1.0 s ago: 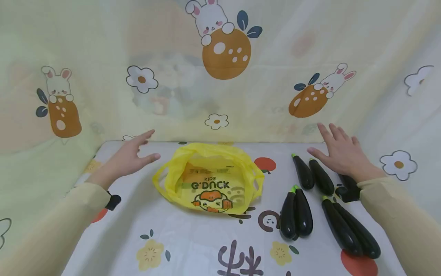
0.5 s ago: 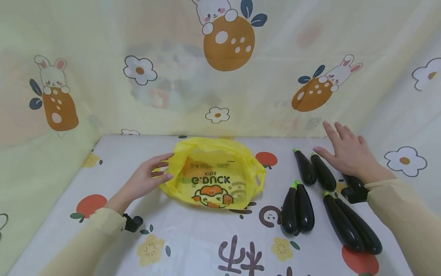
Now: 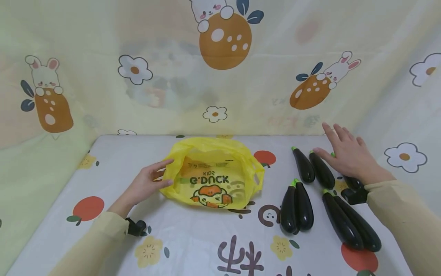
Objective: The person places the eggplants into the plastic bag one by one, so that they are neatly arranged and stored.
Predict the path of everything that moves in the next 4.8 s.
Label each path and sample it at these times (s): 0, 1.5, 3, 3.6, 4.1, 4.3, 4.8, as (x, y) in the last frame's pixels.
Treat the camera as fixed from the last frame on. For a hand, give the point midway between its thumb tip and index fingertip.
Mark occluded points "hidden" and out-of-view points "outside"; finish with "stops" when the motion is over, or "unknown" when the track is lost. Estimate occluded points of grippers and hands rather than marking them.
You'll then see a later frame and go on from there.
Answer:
dark purple eggplant: (352, 182) (352, 182) (347, 169) (352, 162) (313, 145) (275, 154) (220, 170)
right hand: (322, 137) (325, 142) (351, 172) (359, 160) (321, 147) (283, 154) (227, 171)

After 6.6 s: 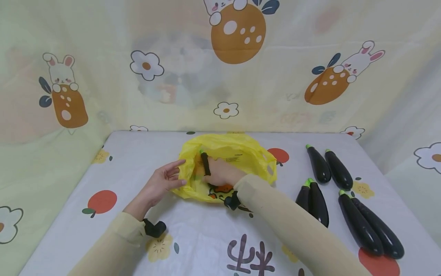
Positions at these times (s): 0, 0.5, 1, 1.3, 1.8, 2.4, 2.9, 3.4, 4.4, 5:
dark purple eggplant: (339, 170) (339, 170) (339, 170) (339, 170) (339, 170) (339, 170) (346, 174) (347, 172) (248, 153) (218, 168)
right hand: (212, 168) (211, 168) (217, 164) (238, 164) (334, 148) (347, 156) (341, 168) (346, 166) (258, 153) (227, 167)

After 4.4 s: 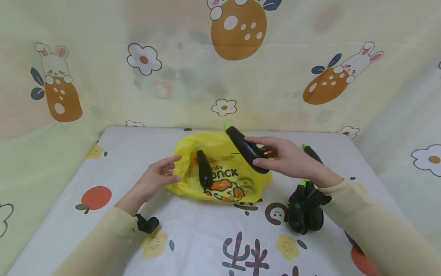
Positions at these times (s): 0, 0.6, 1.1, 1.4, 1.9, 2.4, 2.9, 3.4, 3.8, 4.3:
dark purple eggplant: (247, 150) (217, 165) (216, 165) (214, 166) (214, 165) (216, 169) stops
dark purple eggplant: (312, 154) (312, 154) (312, 154) (312, 154) (312, 154) (312, 154) (312, 154) (312, 154) (316, 165) (314, 163)
right hand: (256, 151) (224, 165) (221, 164) (218, 165) (219, 165) (239, 166) (326, 148) (328, 152) (317, 160) (317, 160)

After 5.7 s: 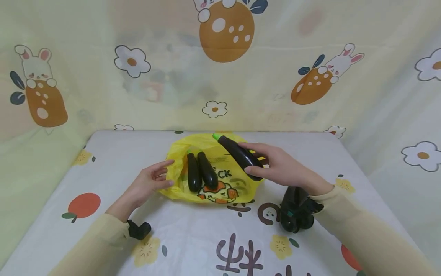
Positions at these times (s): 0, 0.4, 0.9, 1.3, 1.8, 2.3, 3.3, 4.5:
dark purple eggplant: (240, 157) (225, 171) (219, 165) (218, 165) (219, 166) (220, 169) stops
right hand: (249, 157) (232, 170) (224, 164) (223, 165) (226, 163) (250, 168) (368, 195) (359, 212)

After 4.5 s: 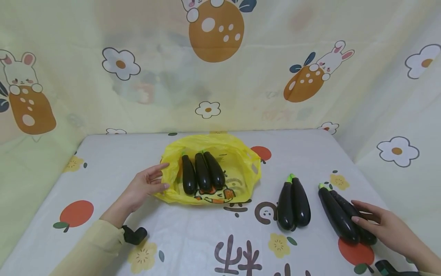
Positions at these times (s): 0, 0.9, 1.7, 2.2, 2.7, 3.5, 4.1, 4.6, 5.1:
dark purple eggplant: (354, 217) (351, 187) (230, 168) (221, 159) (222, 161) (229, 168) stops
right hand: (353, 207) (354, 180) (236, 163) (231, 160) (232, 164) (242, 160) (326, 167) (339, 191) (338, 201)

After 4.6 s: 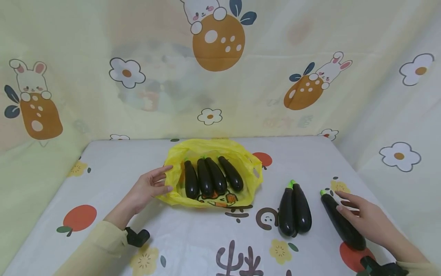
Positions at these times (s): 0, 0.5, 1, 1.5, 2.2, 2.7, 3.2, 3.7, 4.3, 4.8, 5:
dark purple eggplant: (342, 222) (341, 221) (340, 221) (329, 198) (273, 176) (245, 178) (215, 178) (197, 175) stops
right hand: (339, 198) (338, 207) (339, 205) (327, 186) (273, 168) (245, 172) (214, 170) (200, 163) (198, 166) (221, 163) (246, 165)

